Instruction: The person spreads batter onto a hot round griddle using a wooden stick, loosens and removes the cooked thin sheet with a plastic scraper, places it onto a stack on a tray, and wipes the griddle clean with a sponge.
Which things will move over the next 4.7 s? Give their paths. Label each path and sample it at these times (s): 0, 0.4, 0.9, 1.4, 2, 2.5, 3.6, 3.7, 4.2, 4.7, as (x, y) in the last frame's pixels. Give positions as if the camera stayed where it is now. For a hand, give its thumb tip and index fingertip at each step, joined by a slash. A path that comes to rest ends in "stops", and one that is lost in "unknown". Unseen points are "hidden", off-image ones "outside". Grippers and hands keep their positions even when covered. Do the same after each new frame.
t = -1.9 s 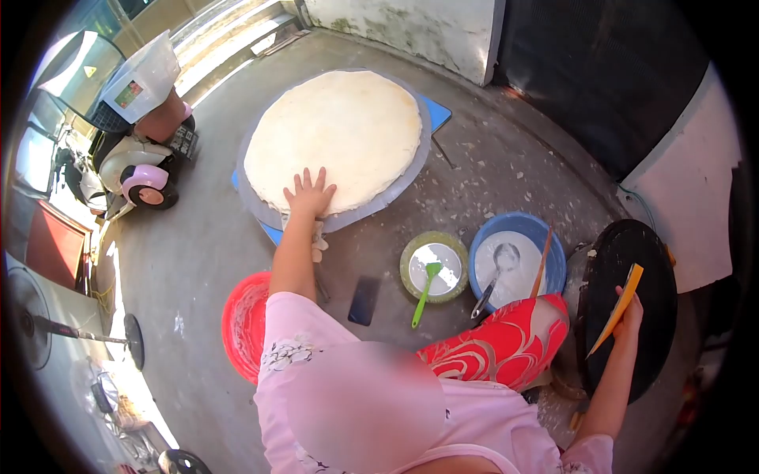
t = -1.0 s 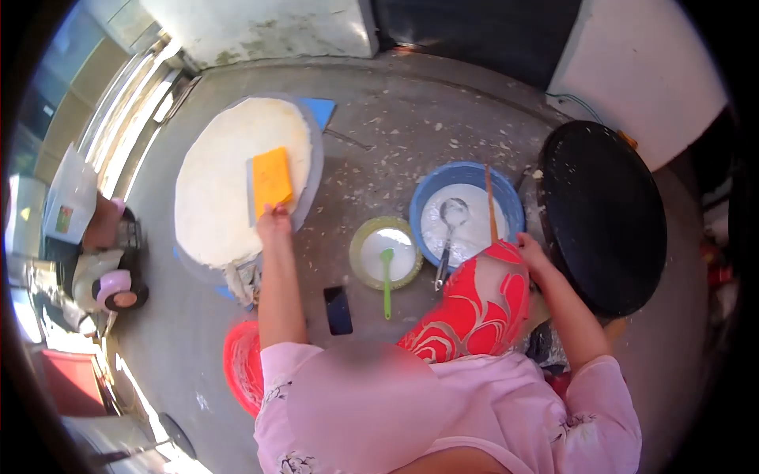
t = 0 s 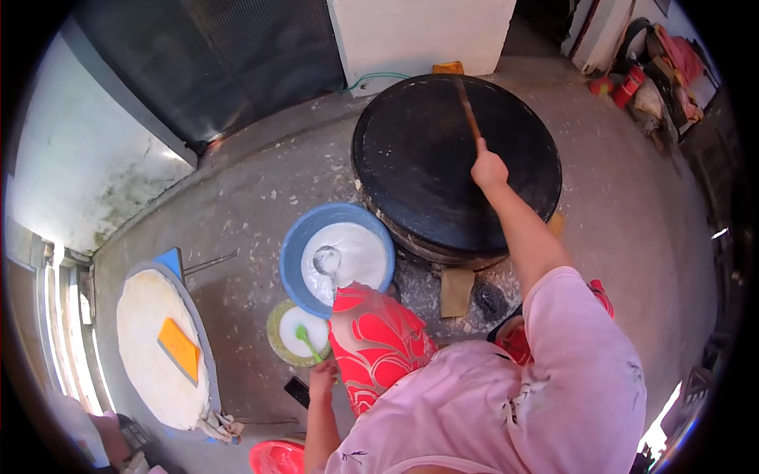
long wooden spreading stick: (470, 117) (445, 224) (508, 176) (500, 190) (483, 222) (448, 249) (317, 313) (314, 320) (317, 317) (343, 293)
green plastic spatula: (308, 344) (308, 344) (308, 344) (308, 344) (308, 344) (315, 354) (307, 343) (319, 338) (306, 340) (293, 346)
left hand: (334, 367)/(333, 362) (375, 339)/(378, 335) (369, 346)/(372, 346) (382, 362)/(385, 360) (373, 391)/(380, 385) (345, 387)/(347, 380) (319, 366)/(326, 368) (328, 367)/(333, 367) (327, 363)/(333, 362) (319, 354)/(302, 355)
right hand: (483, 160)/(481, 140) (497, 222)/(477, 203) (542, 225)/(537, 217) (539, 267)/(531, 257) (512, 301)/(511, 281) (503, 319)/(500, 304) (330, 309)/(328, 307) (329, 311)/(326, 309) (341, 310)/(327, 313) (394, 300)/(378, 293)

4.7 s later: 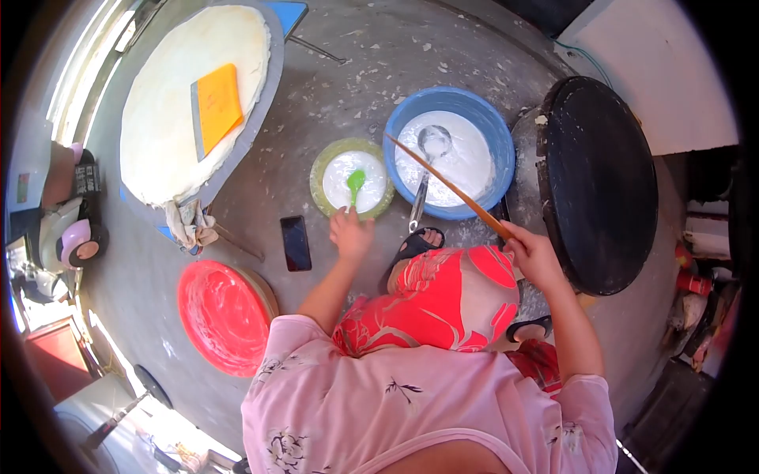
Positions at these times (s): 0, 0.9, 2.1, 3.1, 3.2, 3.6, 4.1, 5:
long wooden spreading stick: (454, 190) (557, 234) (557, 244) (559, 249) (558, 250) (570, 254) (619, 224) (619, 202)
green plastic spatula: (355, 193) (378, 194) stops
metal ladle: (426, 173) (451, 168) (444, 166) (452, 186) (449, 181) (486, 146) (598, 128) (577, 122)
left hand: (361, 219)/(343, 206) (428, 198)/(426, 203) (428, 189)/(420, 191) (430, 203)/(440, 212) (426, 204)/(437, 214) (458, 196)/(468, 199) (592, 155)/(594, 155) (576, 146)/(571, 140)
right hand: (511, 244)/(503, 225) (565, 317)/(568, 298) (567, 327)/(572, 306) (567, 329)/(568, 312) (566, 331)/(566, 316) (561, 334)/(562, 323) (603, 291)/(616, 277) (613, 258)/(621, 239)

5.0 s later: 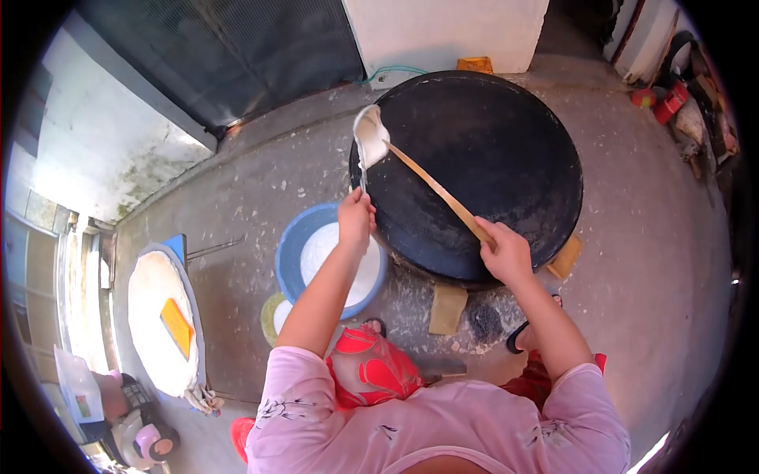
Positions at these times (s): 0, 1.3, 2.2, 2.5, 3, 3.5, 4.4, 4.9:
long wooden spreading stick: (442, 193) (420, 161) (448, 120) (464, 117) (436, 145) (492, 110) (537, 146) (544, 135)
metal ladle: (363, 168) (309, 283) (315, 282) (316, 282) (315, 279) (318, 280) (313, 280) (292, 283)
left hand: (366, 195)/(367, 189) (303, 311)/(313, 298) (308, 309)/(317, 298) (310, 309)/(318, 298) (310, 304)/(319, 295) (311, 308)/(319, 299) (309, 304)/(317, 296) (287, 311)/(298, 299)
right hand: (487, 243)/(480, 219) (451, 198)/(445, 177) (470, 165)/(470, 144) (490, 167)/(489, 144) (470, 192)/(469, 165) (504, 155)/(509, 137) (553, 196)/(558, 179) (560, 164)/(555, 152)

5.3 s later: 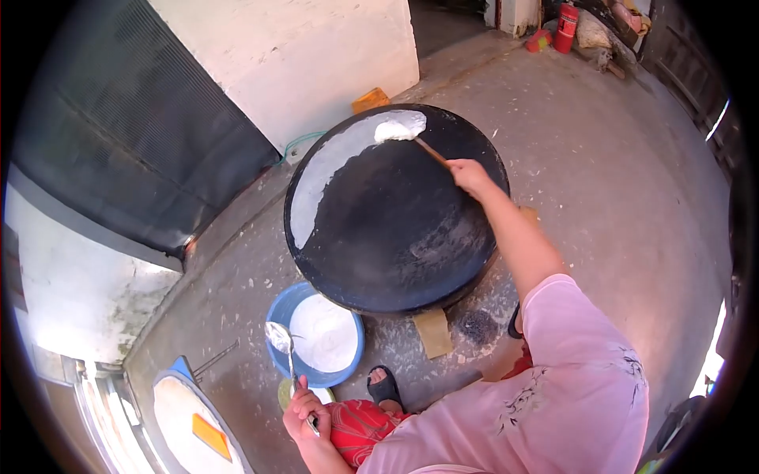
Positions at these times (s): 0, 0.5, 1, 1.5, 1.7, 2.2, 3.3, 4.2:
long wooden spreading stick: (432, 152) (399, 181) (412, 177) (378, 223) (374, 225) (379, 251) (325, 292) (355, 326)
metal ladle: (291, 365) (287, 368) (282, 372) (282, 372) (281, 373) (280, 376) (269, 389) (274, 390)
left hand: (296, 391)/(301, 377) (293, 389)/(296, 379) (288, 391)/(293, 380) (290, 392)/(294, 382) (287, 392)/(293, 381) (286, 394)/(292, 382) (279, 406)/(284, 395) (279, 404)/(287, 395)
right hand: (452, 169)/(444, 165) (432, 195)/(426, 190) (439, 201)/(433, 193) (427, 229)/(418, 223) (409, 238)/(403, 230) (424, 261)/(415, 252) (351, 334)/(344, 306) (381, 372)/(372, 342)

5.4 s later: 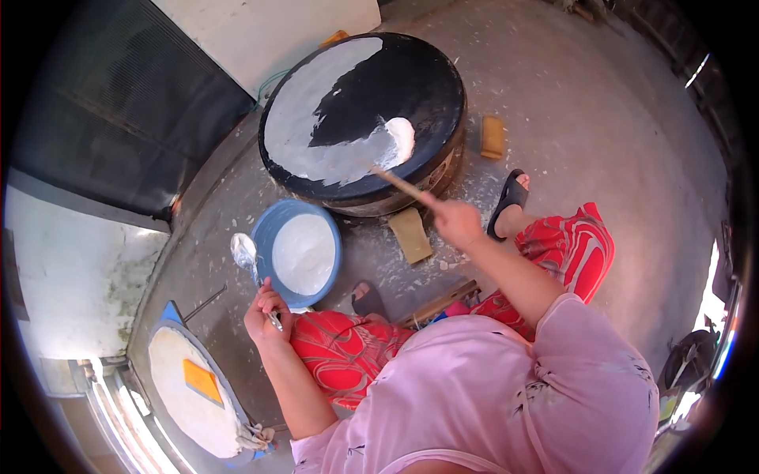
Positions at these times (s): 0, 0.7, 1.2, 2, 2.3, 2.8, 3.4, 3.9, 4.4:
long wooden spreading stick: (403, 186) (427, 140) (436, 124) (420, 63) (407, 41) (405, 28) (417, 63) (396, 76) (368, 96)
metal ladle: (256, 276) (262, 266) (268, 257) (271, 239) (272, 235) (273, 231) (268, 243) (261, 255) (259, 259)
left hand: (258, 290)/(263, 280) (263, 283)/(267, 273) (266, 276)/(272, 266) (271, 262)/(277, 249) (270, 257)/(277, 244) (273, 255)/(280, 240) (271, 266)/(278, 252) (267, 277)/(273, 264) (264, 282)/(272, 268)
right hand: (440, 213)/(428, 193) (476, 171)/(463, 148) (495, 136)/(475, 125) (467, 68)/(451, 62) (447, 55)/(428, 46) (437, 47)/(427, 41) (430, 71)/(423, 69) (421, 91)/(415, 89) (404, 98)/(398, 96)

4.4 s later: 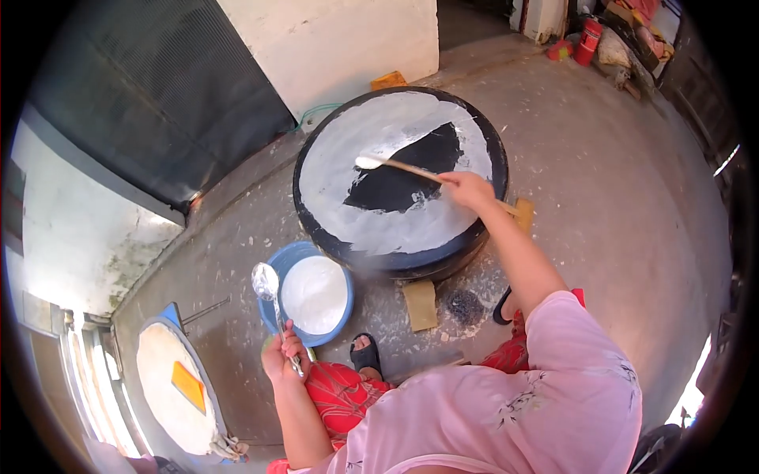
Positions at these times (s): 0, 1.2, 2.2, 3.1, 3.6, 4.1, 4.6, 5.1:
long wooden spreading stick: (415, 171) (390, 216) (428, 188) (496, 169) (429, 198) (406, 230) (429, 210) (458, 207)
right hand: (450, 183)/(444, 177) (423, 242)/(413, 230) (453, 223)/(450, 208) (502, 193)/(497, 188) (458, 225)/(454, 217) (452, 242)/(443, 234) (461, 249)/(452, 229) (475, 247)/(473, 224)

